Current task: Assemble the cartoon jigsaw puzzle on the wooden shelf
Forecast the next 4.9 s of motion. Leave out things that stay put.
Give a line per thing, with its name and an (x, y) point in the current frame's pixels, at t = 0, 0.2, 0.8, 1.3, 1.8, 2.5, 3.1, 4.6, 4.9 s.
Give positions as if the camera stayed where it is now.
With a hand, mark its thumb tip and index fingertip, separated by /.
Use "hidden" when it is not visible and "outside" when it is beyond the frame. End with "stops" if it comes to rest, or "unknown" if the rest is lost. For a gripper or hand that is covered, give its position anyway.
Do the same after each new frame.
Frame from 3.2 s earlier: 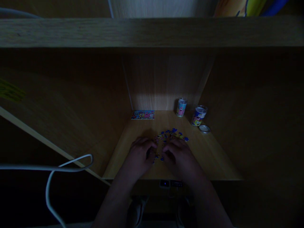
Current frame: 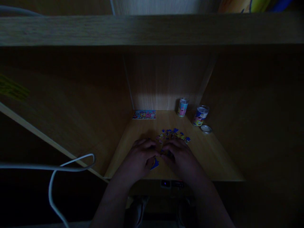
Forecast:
partly assembled blue and yellow puzzle section: (154, 163) (154, 163) (152, 160) (151, 169) (151, 171) (149, 170) (148, 167) (149, 162) (149, 162)
left hand: (151, 157)/(162, 157) (151, 157)/(163, 157) (152, 146)/(150, 143) (159, 160)/(159, 153) (160, 159)/(160, 144) (159, 159)/(157, 153) (156, 154)/(156, 152) (154, 148)/(159, 145) (156, 151)/(156, 150)
right hand: (163, 155)/(162, 152) (163, 154)/(164, 152) (169, 153)/(162, 153) (164, 155)/(160, 149) (165, 155)/(164, 153) (165, 153)/(165, 155) (167, 150)/(165, 148) (162, 156)/(154, 152) (163, 157)/(153, 152)

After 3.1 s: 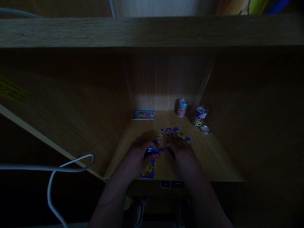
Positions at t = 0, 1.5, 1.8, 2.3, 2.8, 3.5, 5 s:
partly assembled blue and yellow puzzle section: (148, 168) (148, 162) stops
left hand: (156, 155)/(156, 152) (154, 149)/(158, 146) (156, 151)/(156, 151) (153, 147)/(154, 149) (153, 147)/(154, 150) stops
right hand: (167, 150)/(165, 148) (161, 156)/(153, 152) (162, 157)/(152, 152) (163, 158)/(154, 148) (163, 157)/(155, 146) (164, 153)/(159, 144) (162, 156)/(157, 154)

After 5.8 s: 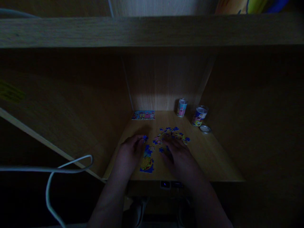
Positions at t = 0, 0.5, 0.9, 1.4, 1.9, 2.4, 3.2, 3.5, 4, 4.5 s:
right hand: (164, 153)/(160, 141) (164, 153)/(160, 139) (164, 154)/(159, 141) (161, 157)/(158, 142) (161, 157)/(158, 144) (161, 156)/(160, 145) (162, 156)/(159, 148) (159, 163)/(153, 156) (157, 165)/(150, 153) (159, 158)/(155, 142)

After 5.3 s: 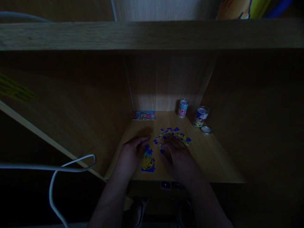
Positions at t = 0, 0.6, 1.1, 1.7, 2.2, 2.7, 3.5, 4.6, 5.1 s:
blue jigsaw piece: (146, 142) (146, 140) (155, 146) (155, 144) (148, 139) stops
left hand: (146, 142)/(150, 140) (146, 142)/(149, 139) (152, 150)/(157, 145) (151, 146)/(156, 145) (142, 139)/(144, 142) (140, 142)/(141, 142) (144, 149)/(153, 149) (145, 144)/(149, 144) (147, 143)/(149, 146)
right hand: (163, 154)/(161, 148) (165, 152)/(160, 148) (162, 157)/(152, 149) (163, 155)/(156, 147) (164, 153)/(161, 139) (163, 155)/(161, 141) (161, 157)/(160, 141) (157, 172)/(151, 165) (158, 166)/(154, 165)

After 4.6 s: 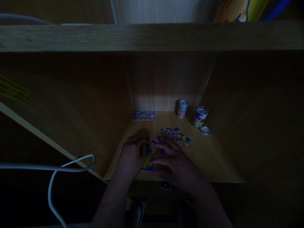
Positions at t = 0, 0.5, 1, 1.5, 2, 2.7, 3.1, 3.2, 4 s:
left hand: (144, 144)/(149, 144) (146, 143)/(148, 146) (141, 147)/(147, 144) (145, 146)/(148, 146) (146, 144)/(148, 144) (136, 142)/(139, 140) (146, 145)/(147, 145) (147, 147)/(148, 146) (152, 150)/(151, 151)
right hand: (156, 172)/(151, 165) (157, 166)/(153, 165) stops

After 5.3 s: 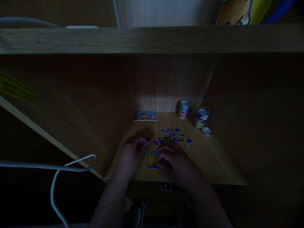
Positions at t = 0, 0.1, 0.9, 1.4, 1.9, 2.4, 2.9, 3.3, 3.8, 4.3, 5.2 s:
left hand: (148, 142)/(147, 146) (149, 142)/(147, 148) (154, 147)/(150, 155) (154, 146)/(150, 154) (152, 143)/(151, 152) (156, 149)/(152, 154) (152, 151)/(156, 152) (152, 150)/(157, 150) (152, 148)/(156, 147) (153, 149)/(157, 151) (152, 148)/(155, 148)
right hand: (160, 163)/(159, 164) (160, 164)/(160, 162) (159, 168)/(158, 157) (159, 162)/(163, 155) (161, 166)/(158, 158) (161, 166)/(158, 156) (161, 165)/(158, 156) (161, 163)/(153, 153) (161, 162)/(155, 149) (163, 155)/(161, 148) (162, 156)/(159, 149)

